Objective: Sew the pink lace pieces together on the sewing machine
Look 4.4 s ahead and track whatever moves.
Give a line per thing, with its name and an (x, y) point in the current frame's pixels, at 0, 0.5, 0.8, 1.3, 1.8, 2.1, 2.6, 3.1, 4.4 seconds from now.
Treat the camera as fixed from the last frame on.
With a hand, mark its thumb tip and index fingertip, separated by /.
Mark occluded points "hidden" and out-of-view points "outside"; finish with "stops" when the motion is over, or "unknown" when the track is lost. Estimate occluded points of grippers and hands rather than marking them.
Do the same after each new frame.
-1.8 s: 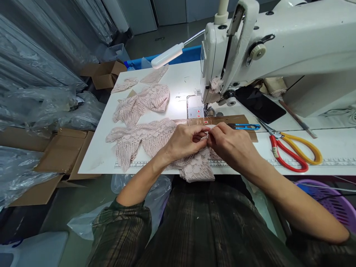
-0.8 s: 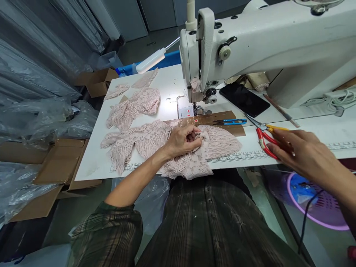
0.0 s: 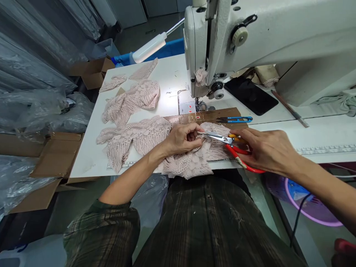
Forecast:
scissors with red and yellow handles: (234, 144) (233, 146) (239, 156) (275, 131) (282, 133) stops
pink lace piece: (197, 157) (198, 158) (200, 157) (203, 150) (201, 150) (196, 163) (200, 159) (201, 162) (177, 169)
left hand: (201, 140)/(203, 136) (201, 141)/(204, 136) (202, 142)/(204, 137) (207, 134)/(203, 128) (204, 132)/(201, 117) (205, 141)/(216, 136) (209, 142)/(206, 141) (209, 143)/(208, 146) (161, 181)/(160, 175)
right hand: (231, 149)/(231, 134) (230, 150)/(232, 136) (230, 159)/(233, 164) (275, 137)/(273, 124) (245, 148)/(232, 144) (211, 146)/(200, 124) (217, 150)/(218, 147) (217, 145)/(212, 145) (193, 145)/(188, 139)

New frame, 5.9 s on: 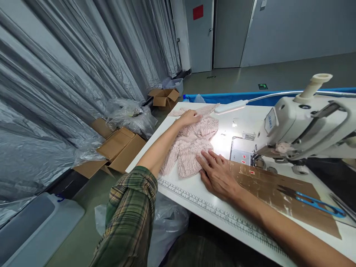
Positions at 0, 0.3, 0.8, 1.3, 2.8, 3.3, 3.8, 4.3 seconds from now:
pink lace piece: (200, 128) (200, 127) (181, 111) (211, 186) (216, 167) (213, 138) stops
beige fabric lining piece: (184, 120) (184, 120) (184, 120) (184, 120) (176, 123) (226, 186) (228, 178) (232, 176)
left hand: (201, 118)/(197, 120) (196, 122)/(196, 121) (173, 93)/(168, 99) (216, 149)/(207, 149) (165, 129)/(167, 124) (209, 193)/(210, 168) (226, 211)/(221, 186) (232, 224)/(231, 183)
right hand: (201, 172)/(196, 159) (202, 172)/(196, 159) (202, 172)/(197, 159) (227, 178)/(213, 162) (221, 178)/(222, 172) (237, 196)/(227, 190) (239, 181)/(250, 183) (237, 169)/(237, 166)

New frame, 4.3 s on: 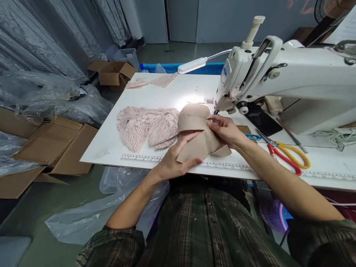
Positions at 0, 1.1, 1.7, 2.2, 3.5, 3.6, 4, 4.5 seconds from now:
beige fabric lining piece: (199, 133) (207, 136) (195, 120) (196, 117) (193, 116) (193, 115) (192, 114) (199, 110)
left hand: (204, 164)/(199, 136) (209, 134)/(206, 130) (201, 142)/(205, 123) (212, 124)/(207, 122) (205, 117)/(205, 120) (202, 119)/(202, 122) (206, 121)/(208, 119) (208, 116)/(211, 120)
right hand: (203, 125)/(202, 125) (208, 133)/(206, 128) (221, 144)/(209, 141) (212, 143)/(203, 141) (210, 139)/(202, 133) (210, 139)/(202, 133) (210, 140)/(202, 134) (213, 137)/(206, 129)

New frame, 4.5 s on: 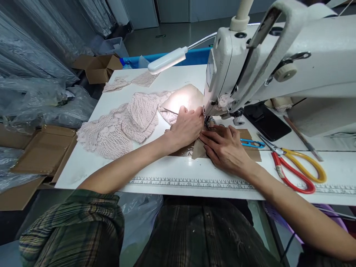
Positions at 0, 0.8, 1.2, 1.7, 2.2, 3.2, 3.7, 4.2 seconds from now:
pink lace piece: (144, 113) (144, 113) (144, 113) (144, 113) (144, 113) (150, 114) (98, 163) (192, 212)
beige fabric lining piece: (188, 115) (188, 113) (185, 111) (188, 102) (190, 94) (194, 91) stops
left hand: (199, 121)/(204, 125) (197, 119)/(198, 123) (202, 133)/(199, 128) (201, 129)/(201, 120) (199, 120)/(202, 116) (161, 103)/(155, 95) (146, 94)/(137, 100) (194, 184)/(192, 166)
right hand: (206, 147)/(198, 137) (210, 144)/(205, 138) (213, 144)/(205, 135) (214, 144)/(206, 133) (213, 145)/(207, 135) (212, 146)/(207, 138) (213, 146)/(206, 139) (207, 179)/(205, 177)

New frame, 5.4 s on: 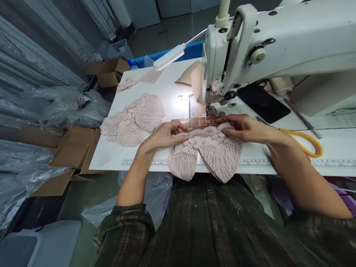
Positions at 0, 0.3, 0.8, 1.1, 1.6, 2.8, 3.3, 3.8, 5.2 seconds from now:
scissors with red and yellow handles: (298, 142) (298, 142) (298, 142) (298, 142) (298, 142) (284, 138) (248, 151) (251, 155) (285, 138)
pink lace piece: (205, 151) (204, 149) (218, 153) (218, 153) (218, 153) (220, 152) (218, 152) (218, 152) (194, 146)
left hand: (189, 140)/(188, 132) (186, 148)/(188, 132) (217, 149)/(217, 136) (219, 148)/(218, 134) (217, 147)/(222, 137) (214, 148)/(214, 144) (213, 148)/(215, 145) (214, 149)/(216, 144) (177, 144)/(179, 138)
right hand: (222, 133)/(214, 125) (214, 128)/(207, 120) (224, 139)/(217, 137) (222, 143)/(221, 144) (224, 140)/(225, 146) (288, 146)/(290, 131) (248, 149)/(244, 138) (249, 153)/(247, 147) (207, 151)/(206, 151)

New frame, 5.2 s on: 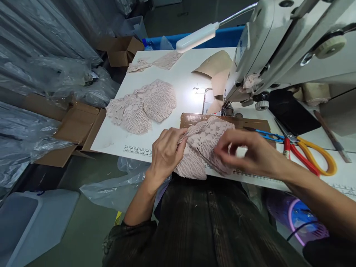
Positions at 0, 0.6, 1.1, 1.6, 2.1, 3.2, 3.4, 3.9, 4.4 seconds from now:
pink lace piece: (203, 145) (206, 144) (206, 142) (212, 141) (203, 147) (224, 148) (225, 146) (223, 140) (223, 141)
left hand: (185, 141)/(189, 134) (196, 146)/(200, 144) (197, 147)/(200, 147) (201, 146)/(200, 146) (189, 143)/(185, 130) (245, 158)/(248, 145) (243, 151)/(249, 142) (242, 149)/(247, 140) (241, 149)/(248, 140)
right hand: (219, 154)/(217, 153) (210, 140)/(201, 140) (206, 145)/(205, 147) (205, 172)/(198, 154) (212, 138)/(200, 127) (259, 143)/(254, 133) (252, 153)/(248, 152) (248, 147)/(246, 152) (250, 148)/(248, 152)

